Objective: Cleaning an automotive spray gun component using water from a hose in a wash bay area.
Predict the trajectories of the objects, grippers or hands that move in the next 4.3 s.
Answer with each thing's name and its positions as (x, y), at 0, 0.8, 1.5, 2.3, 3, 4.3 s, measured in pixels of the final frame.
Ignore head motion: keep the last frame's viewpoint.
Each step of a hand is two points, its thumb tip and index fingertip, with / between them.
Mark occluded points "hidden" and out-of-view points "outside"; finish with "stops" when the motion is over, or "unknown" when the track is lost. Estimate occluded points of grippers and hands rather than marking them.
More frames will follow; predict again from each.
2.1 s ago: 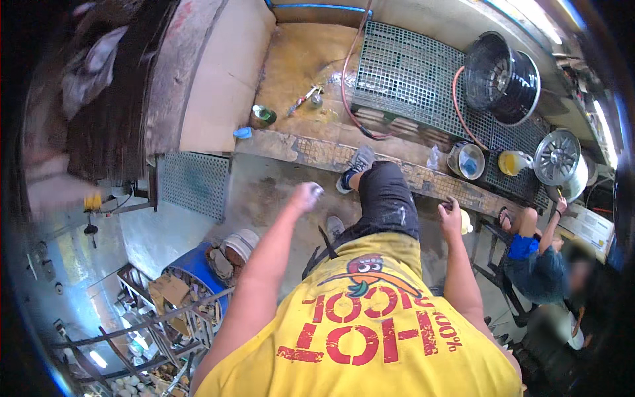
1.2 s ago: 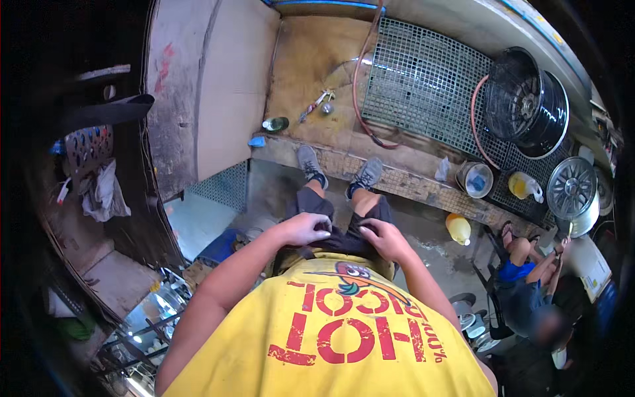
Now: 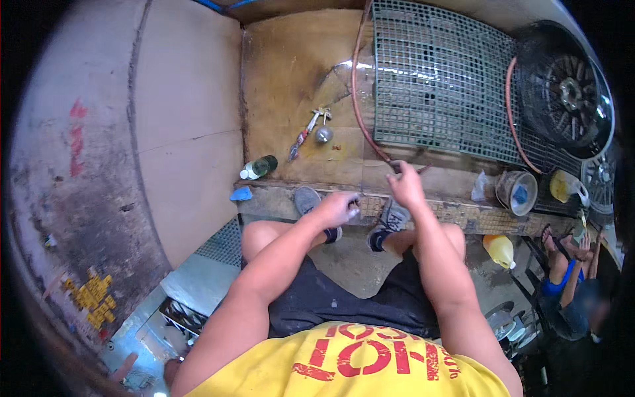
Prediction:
left hand: (358, 215)/(356, 207) (357, 205)/(359, 200) (352, 184)/(356, 170) (354, 172)/(361, 164) (363, 147)/(366, 135) (346, 160)/(351, 137)
right hand: (386, 179)/(393, 168) (368, 142)/(374, 131) (369, 139)/(371, 128) (372, 135)/(373, 127) (360, 140)/(357, 127) (348, 145)/(344, 136)

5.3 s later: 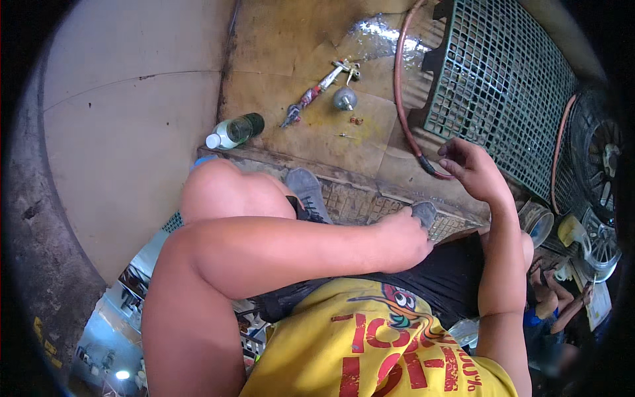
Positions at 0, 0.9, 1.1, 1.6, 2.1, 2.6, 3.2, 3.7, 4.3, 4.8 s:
left hand: (414, 249)/(427, 236) (386, 248)/(385, 240) (390, 245)/(387, 237) (398, 238)/(395, 231) (394, 236)/(390, 230) (394, 237)/(393, 228) (395, 236)/(394, 227) (399, 235)/(397, 228) (398, 235)/(397, 226) (397, 236)/(402, 227)
right hand: (445, 166)/(445, 157) (447, 176)/(449, 162) (445, 172)/(446, 157) (444, 157)/(444, 142) (444, 158)/(444, 146) (446, 162)/(446, 148) (444, 161)/(444, 149) (446, 165)/(447, 154) (445, 165)/(446, 159) (430, 185)/(433, 191)

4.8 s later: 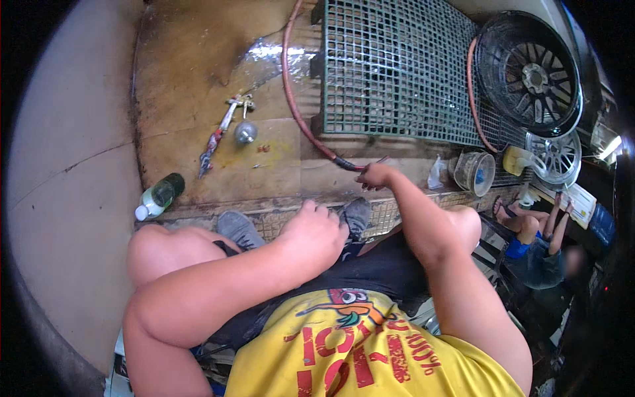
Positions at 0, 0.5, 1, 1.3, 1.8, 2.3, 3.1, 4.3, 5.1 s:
red water hose with black-taped end: (288, 87) (268, 91) (319, 13) outside outside (365, 20) (312, 54) (300, 73) (299, 73)
left hand: (330, 242)/(332, 231) (312, 242)/(318, 231) (313, 206)/(319, 199) (311, 109)/(309, 106) unknown
right hand: (355, 180)/(362, 184) (370, 157)/(359, 161) (451, 103)/(429, 93) (473, 80)/(472, 59) (391, 126)/(366, 109) (387, 139)/(363, 122) (335, 140)/(330, 132) (279, 182)/(265, 171) (273, 180)/(262, 167)

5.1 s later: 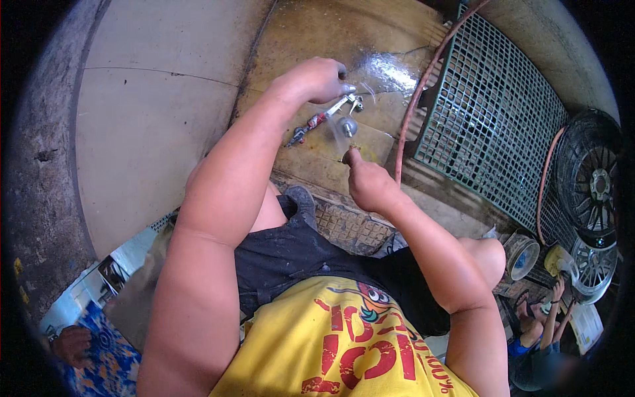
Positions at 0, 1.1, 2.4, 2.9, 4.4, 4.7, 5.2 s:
silver spray gun with red fitting: (323, 116) (323, 116) (324, 115) (322, 114) (309, 93) (333, 76) (355, 84)
red water hose with black-taped end: (414, 99) (414, 100) (426, 79) (428, 79) (434, 79) (454, 75) (442, 67)
left hand: (349, 89)/(341, 79) (349, 91)/(341, 80) (358, 93)/(347, 81) (360, 94)/(352, 84) (314, 102)/(310, 95) (346, 69)/(356, 73) (353, 71)/(367, 75)
right hand: (357, 177)/(352, 162) (357, 181)/(352, 165) (398, 154)/(395, 144) (400, 154)/(397, 143) (384, 169)/(380, 150) (392, 156)/(387, 138) (400, 157)/(398, 142)

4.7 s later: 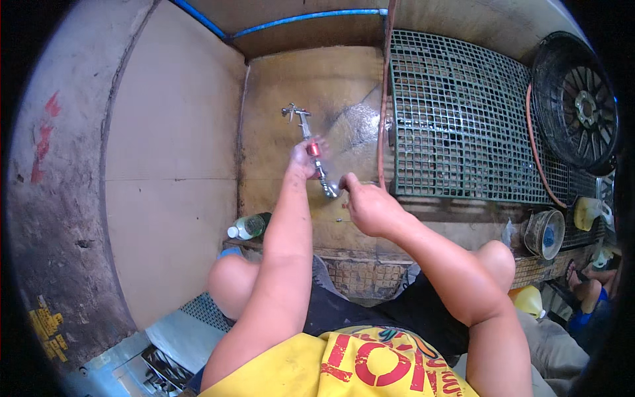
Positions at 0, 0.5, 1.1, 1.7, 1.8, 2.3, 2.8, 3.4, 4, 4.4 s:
silver spray gun with red fitting: (312, 145) (328, 145) (328, 142) (329, 141) (323, 140) (331, 142) (326, 139) (321, 138) (317, 145) (321, 145)
red water hose with black-taped end: (384, 104) (368, 104) (359, 99) (362, 100) (355, 100) stops
left hand: (311, 137)/(321, 138) (318, 137)/(332, 135) (320, 136)/(331, 133) (318, 138)/(333, 132) (316, 138)/(331, 131) (321, 137)/(333, 133) (322, 133)/(326, 131) (311, 133)/(323, 129) (306, 141)/(318, 137) (308, 140)/(318, 135)
right hand: (359, 201)/(351, 187) (364, 198)/(360, 186) (361, 195)/(357, 183) (380, 170)/(380, 163) (377, 170)/(377, 164) (364, 188)/(359, 177) (365, 185)/(360, 174) (363, 185)/(358, 173) (361, 190)/(355, 178) (358, 197)/(352, 185)

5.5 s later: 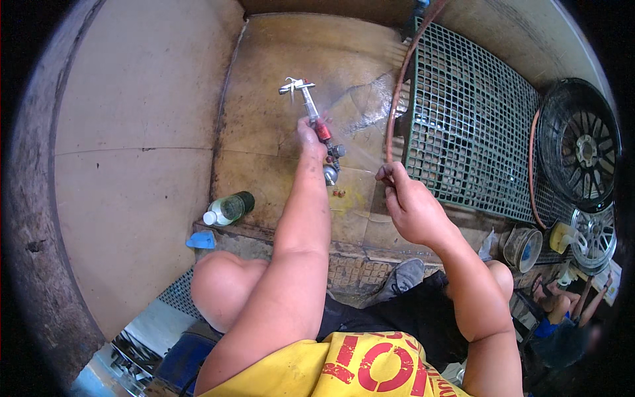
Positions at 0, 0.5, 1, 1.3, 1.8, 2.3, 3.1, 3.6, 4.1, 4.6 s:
silver spray gun with red fitting: (319, 123) (322, 124) (319, 124) (315, 124) (322, 125) (326, 128) (329, 127) (328, 126) (339, 120) (326, 120)
red water hose with black-taped end: (398, 87) (400, 93) (398, 87) (391, 84) (399, 89) (409, 81) (412, 82) (411, 79) (411, 84) (405, 81)
left hand: (307, 117)/(320, 111) (309, 117)/(321, 110) (309, 117)/(321, 109) (311, 117)/(324, 114) (314, 117)/(326, 115) (313, 113)/(328, 119) (315, 111)/(332, 118) (313, 108)/(331, 116) (328, 105)/(336, 109) (320, 105)/(326, 110)
right hand: (392, 191)/(387, 176) (389, 195)/(384, 179) (393, 191)/(388, 176) (395, 188)/(390, 171) (392, 194)/(387, 178) (409, 184)/(403, 167) (401, 188)/(397, 170) (403, 183)/(400, 165) (395, 189)/(391, 172) (388, 195)/(384, 175)

